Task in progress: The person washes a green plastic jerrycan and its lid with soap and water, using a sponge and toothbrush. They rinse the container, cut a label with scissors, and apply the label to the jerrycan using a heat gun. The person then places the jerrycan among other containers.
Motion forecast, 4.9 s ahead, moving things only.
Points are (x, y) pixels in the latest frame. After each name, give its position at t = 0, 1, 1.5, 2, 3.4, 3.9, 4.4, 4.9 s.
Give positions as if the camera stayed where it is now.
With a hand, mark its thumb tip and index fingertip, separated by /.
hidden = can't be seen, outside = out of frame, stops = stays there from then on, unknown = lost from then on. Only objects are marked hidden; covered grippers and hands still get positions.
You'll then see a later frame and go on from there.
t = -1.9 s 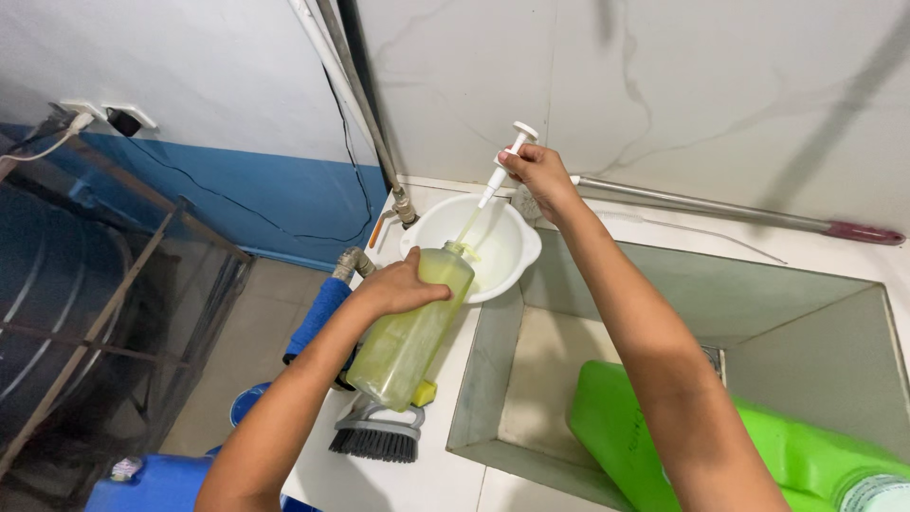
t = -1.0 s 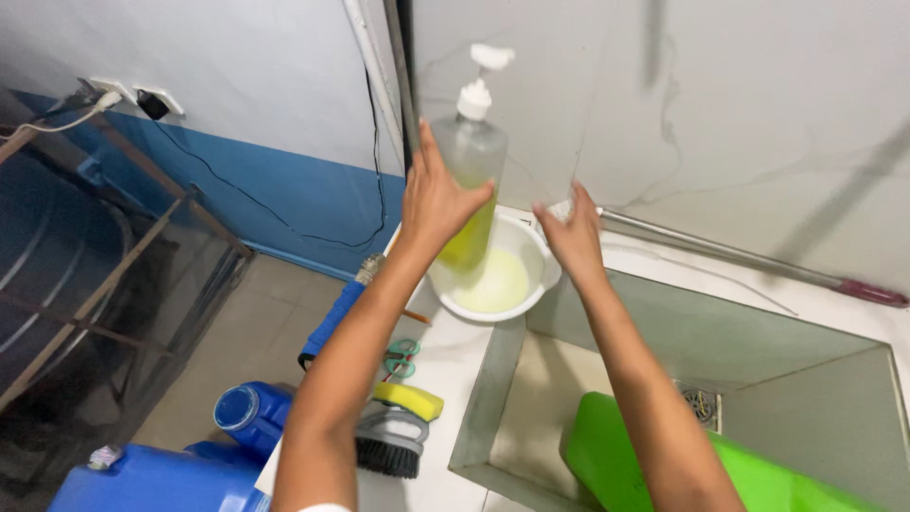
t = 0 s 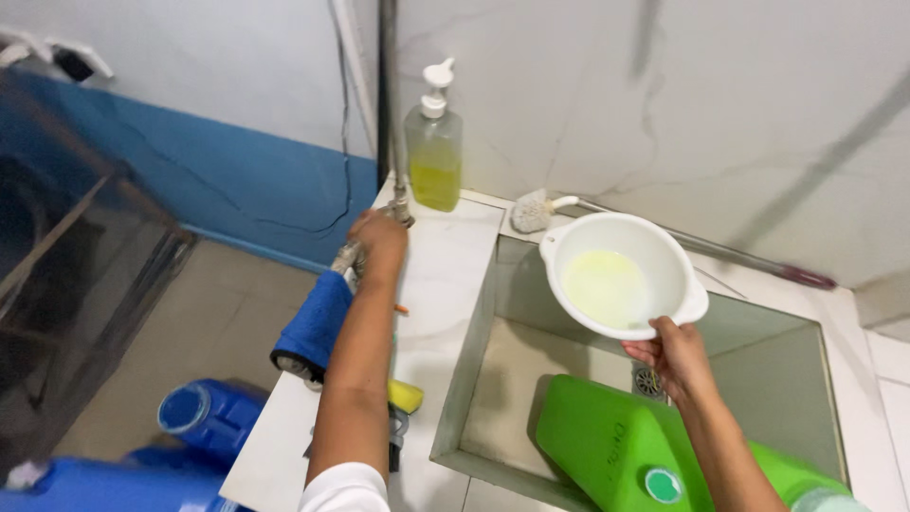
white plastic bowl: (621, 276) (643, 271) (644, 322) (653, 335) (667, 328) (652, 301) (653, 298) (655, 329)
orange valve handle: (373, 220) (391, 233) stops
right hand: (658, 322)/(645, 325) (689, 328)/(671, 327) (713, 381)/(693, 376) (712, 402)/(696, 398) (698, 386)/(684, 382) (683, 352)/(681, 341) (686, 352)/(695, 336) (691, 389)/(691, 385)

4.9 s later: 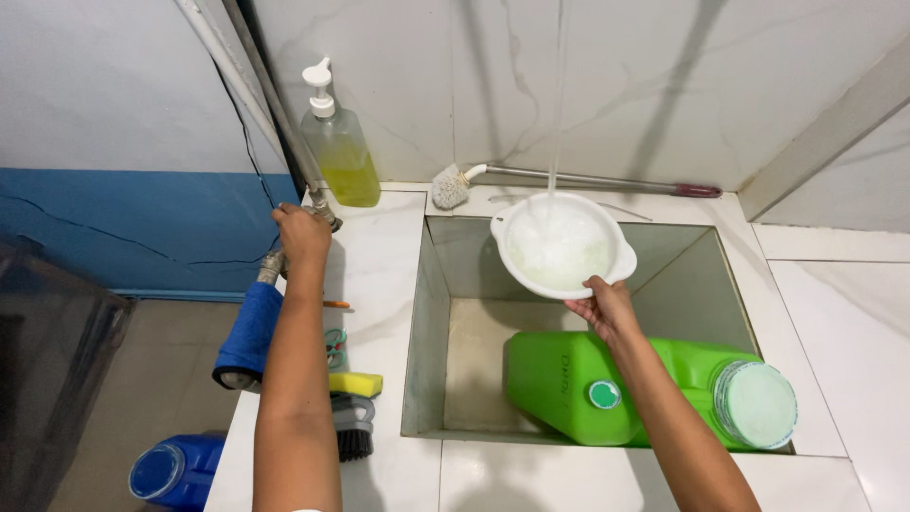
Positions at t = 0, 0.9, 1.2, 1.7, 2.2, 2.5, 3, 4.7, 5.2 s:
white plastic bowl: (562, 245) (568, 245) (564, 248) (559, 253) (553, 247) (545, 247) (556, 244) hidden (830, 246)
orange valve handle: (290, 215) (283, 216) (282, 215) (279, 229) (278, 230) (280, 231) (285, 238) (351, 205) (315, 210)
left hand: (314, 203)/(271, 191) (304, 204)/(262, 191) (304, 204)/(261, 191) (308, 212)/(272, 217) (301, 216)/(266, 218) (300, 219)/(268, 219) (302, 234)/(282, 230) (403, 203)/(385, 197) (335, 182)/(307, 190)
right hand: (585, 275)/(587, 273) (587, 277)/(585, 275) (584, 279)/(581, 279) (577, 287)/(573, 285) (572, 280)/(575, 275) (566, 279)/(573, 274) (578, 275)/(583, 271) unknown

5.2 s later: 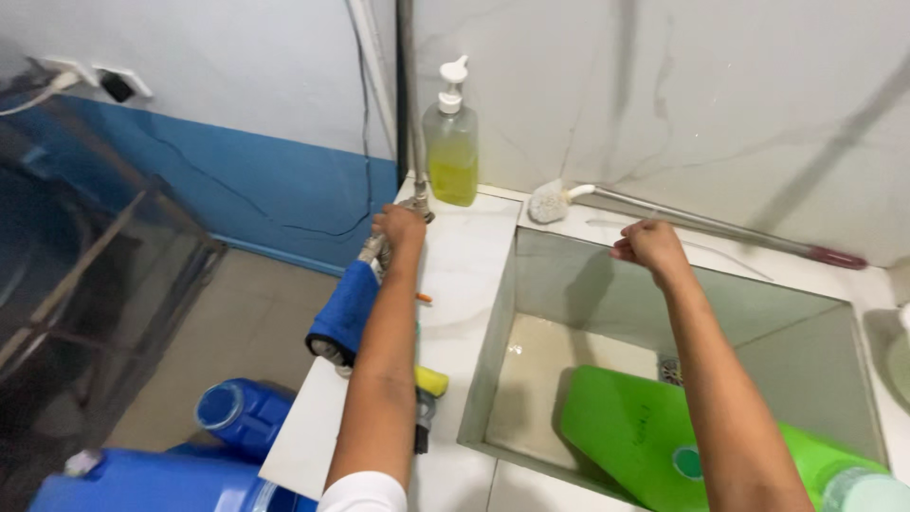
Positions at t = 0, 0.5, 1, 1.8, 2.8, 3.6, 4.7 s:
green plastic jerrycan: (690, 444) (690, 444) (690, 444) (639, 390) (647, 386) (700, 401) (627, 431)
round green jerrycan lid: (870, 496) (870, 496) (870, 496) (643, 297) (664, 296) (833, 374) (667, 260)
left hand: (415, 195)/(386, 197) (528, 208)/(522, 198) (727, 289)/(726, 301) (615, 356)/(595, 341) (653, 347)/(630, 336) (721, 374)/(717, 358) (569, 431)/(577, 408)
right hand: (619, 219)/(607, 226) (659, 229)/(652, 232) (680, 218)/(672, 228) (668, 227)/(661, 239) (650, 240)/(654, 239) (762, 364)/(768, 341) (696, 260)/(695, 223)

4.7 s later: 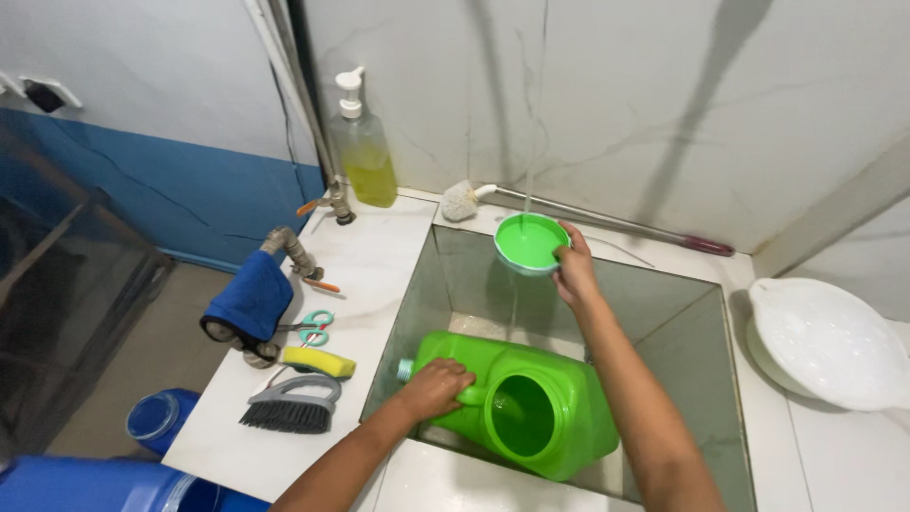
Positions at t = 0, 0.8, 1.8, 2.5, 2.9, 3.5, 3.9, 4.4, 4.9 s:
round green jerrycan lid: (532, 243) (505, 234) (474, 296) (566, 303) (580, 314) (583, 292) (601, 310) (617, 316) (644, 345)
teal-handled scissors: (307, 327) (307, 327) (382, 274) (587, 339) (620, 340) (638, 319) (620, 326) (643, 336) (686, 337)
left hand: (460, 404)/(467, 383) (512, 210)/(521, 209) (482, 290)/(473, 275) (564, 296)/(556, 292) (578, 307)/(573, 299) (571, 280)/(566, 266) (599, 293)/(595, 281) (606, 291)/(605, 279) (628, 315)/(614, 293)
right hand: (553, 241)/(554, 210) (516, 206)/(510, 212) (402, 289)/(400, 276) (610, 333)/(578, 367) (630, 328)/(610, 343) (618, 322)/(608, 325) (645, 323)/(604, 344) (674, 336)/(628, 358) (710, 330)/(680, 338)

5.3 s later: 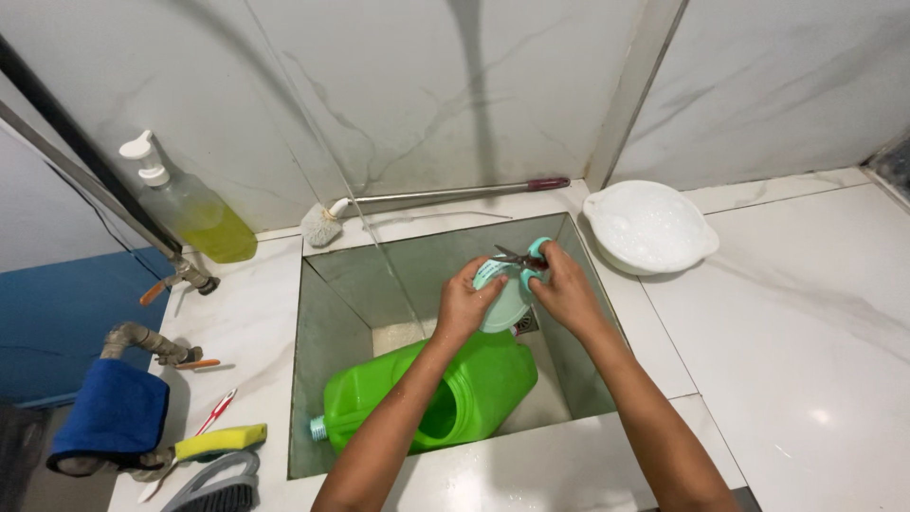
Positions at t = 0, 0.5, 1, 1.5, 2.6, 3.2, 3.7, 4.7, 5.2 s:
round green jerrycan lid: (502, 294) (496, 284) (479, 279) (480, 308) (475, 273) (478, 311) (486, 311) (412, 255) (373, 285)
teal-handled scissors: (526, 262) (518, 266) (535, 267) (485, 276) (507, 285) (493, 281) (504, 249) (650, 318) (649, 317)
left hand: (502, 276)/(496, 261) (505, 283)/(495, 267) (480, 279)/(473, 258) (488, 292)/(479, 273) (479, 267)/(472, 251) (486, 294)/(483, 279) (483, 314)/(477, 304) (412, 220)/(417, 225) (375, 275)/(365, 266)
right hand: (527, 279)/(538, 256) (524, 278)/(531, 262) (526, 276)/(533, 256) (498, 284)/(502, 268) (525, 276)/(499, 305) (504, 293)/(506, 271) (508, 254)/(512, 238) (656, 325)/(668, 318) (512, 251)/(507, 240)

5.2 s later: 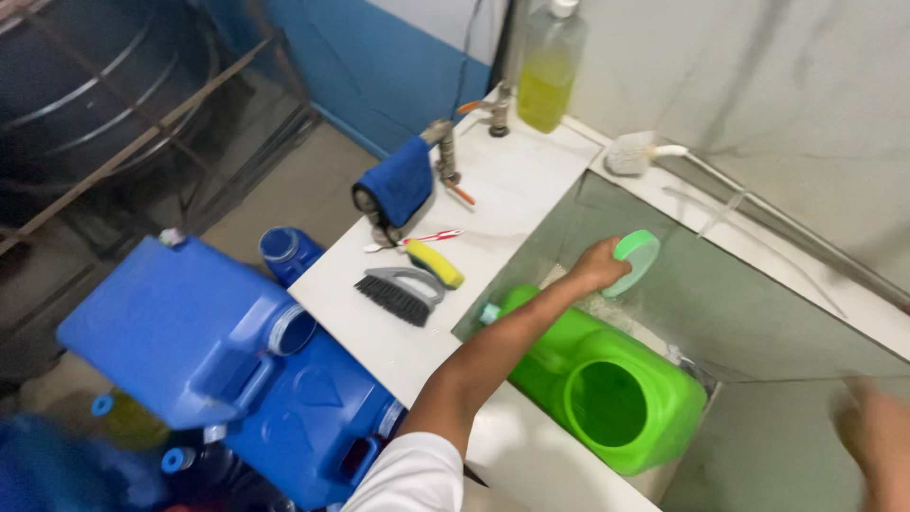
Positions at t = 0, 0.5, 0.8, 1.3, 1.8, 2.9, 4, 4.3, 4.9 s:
round green jerrycan lid: (631, 263) (565, 281) (592, 288) (708, 354) (781, 391) (848, 341) (700, 208) (695, 202) (692, 229)
red and white toothbrush: (415, 239) (400, 248) (621, 212) (816, 402) (900, 465) (879, 432) outside stops
left hand: (645, 258)/(640, 239) (566, 287)/(572, 262) (578, 296)/(593, 286) (684, 355)/(704, 356) (757, 378)/(792, 369) (827, 340)/(854, 319) (653, 238)/(676, 233) (582, 188)/(593, 175) (698, 182)/(708, 182)
right hand: (829, 377)/(833, 360) (429, 237)/(425, 233) (637, 245)/(621, 213) (876, 460)/(840, 400) outside (847, 472)/(893, 437) (698, 265)/(699, 229) (672, 241)/(660, 214) (641, 247)/(683, 204)

